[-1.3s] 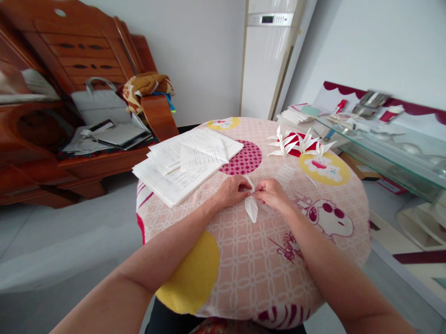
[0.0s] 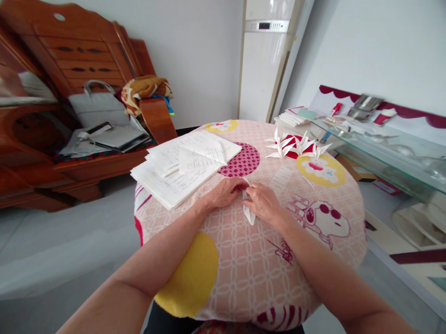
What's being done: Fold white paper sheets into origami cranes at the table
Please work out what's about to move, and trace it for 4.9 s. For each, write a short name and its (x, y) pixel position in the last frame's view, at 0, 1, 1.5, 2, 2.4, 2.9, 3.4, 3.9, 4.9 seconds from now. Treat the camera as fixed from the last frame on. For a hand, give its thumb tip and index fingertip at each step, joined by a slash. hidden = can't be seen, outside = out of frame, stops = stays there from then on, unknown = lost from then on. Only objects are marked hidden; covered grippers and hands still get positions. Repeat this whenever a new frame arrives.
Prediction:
partly folded white paper crane: (247, 202) (248, 186) (251, 187) (250, 189) (245, 194) (243, 202) (244, 205) (243, 205) (245, 192)
left hand: (235, 193)/(249, 189) (242, 194)/(248, 196) (239, 176)/(242, 168) (248, 178)/(248, 182) (246, 180)/(240, 186) (243, 190)/(240, 186) (244, 197)/(246, 197) (241, 197)/(244, 200) (237, 198)/(239, 201)
right hand: (245, 200)/(246, 198) (242, 200)/(240, 198) (256, 188)/(252, 191) (249, 184)/(250, 184) (246, 189)/(249, 193) (249, 198)/(249, 200) (248, 198)/(245, 199) (250, 209)/(247, 206) (249, 199)/(255, 205)

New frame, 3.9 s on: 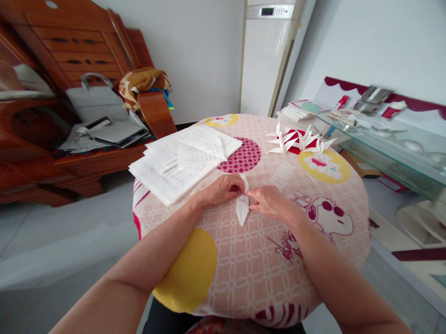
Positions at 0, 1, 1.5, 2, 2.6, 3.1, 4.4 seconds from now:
partly folded white paper crane: (242, 201) (245, 188) stops
left hand: (241, 194)/(243, 196) (237, 194)/(239, 197) (240, 191)/(233, 194) (237, 190)/(234, 192) (236, 191)/(233, 194) (236, 191)/(234, 193) (237, 185)/(236, 189)
right hand: (250, 206)/(247, 202) (249, 195)/(255, 202) (249, 194)/(253, 201) (248, 193)/(251, 199) (248, 194)/(250, 199) (248, 192)/(249, 189) (247, 193)/(248, 194)

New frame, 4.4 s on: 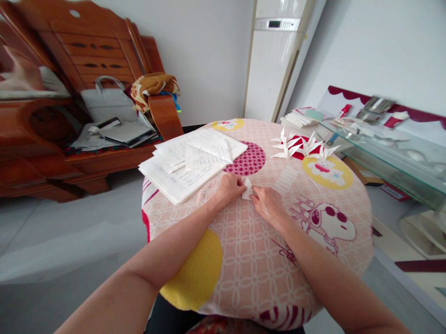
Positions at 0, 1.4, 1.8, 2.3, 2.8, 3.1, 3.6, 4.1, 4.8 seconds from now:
left hand: (242, 187)/(241, 191) (243, 191)/(246, 191) (241, 193)/(246, 191) stops
right hand: (252, 196)/(252, 196) (252, 195)/(248, 194) (252, 195)/(248, 193) (251, 195)/(249, 188) (253, 195)/(249, 188) (252, 195)/(248, 188) (252, 195)/(249, 188) (253, 195)/(249, 195) (251, 195)/(250, 199)

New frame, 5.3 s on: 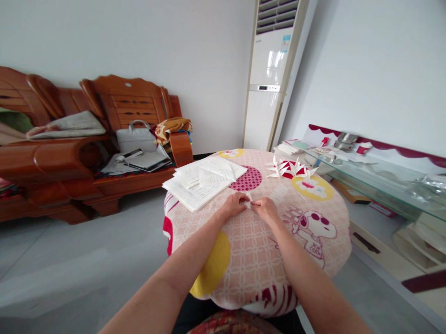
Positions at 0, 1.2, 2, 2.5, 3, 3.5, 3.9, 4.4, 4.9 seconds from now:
left hand: (242, 207)/(248, 201) (240, 205)/(248, 201) (246, 205)/(250, 193) (249, 202)/(250, 198) (249, 199)/(250, 196) (253, 200)/(250, 203) (251, 200)/(248, 198) (247, 199)/(250, 192) (246, 200)/(249, 193)

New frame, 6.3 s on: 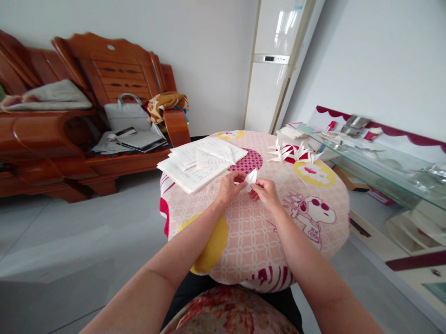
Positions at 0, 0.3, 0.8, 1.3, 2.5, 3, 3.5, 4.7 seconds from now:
left hand: (244, 184)/(247, 179) (246, 184)/(245, 184) (248, 182)/(245, 183) (247, 183)/(246, 184) (250, 181)/(246, 188) (251, 182)/(250, 179) (251, 182)/(250, 181) (252, 182)/(246, 188)

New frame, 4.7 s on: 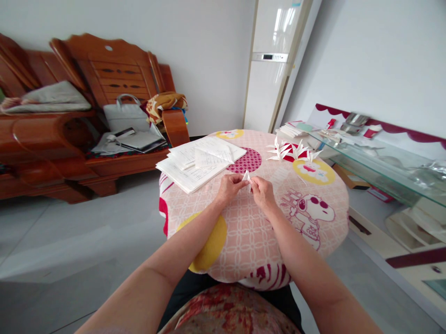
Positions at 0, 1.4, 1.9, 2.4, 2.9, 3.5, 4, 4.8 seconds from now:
right hand: (250, 181)/(252, 190) (255, 177)/(250, 179) (244, 184)/(245, 191) (244, 188)/(247, 195) (247, 183)/(249, 191) (245, 183)/(247, 192) (251, 179)/(250, 187) (252, 179)/(255, 188)

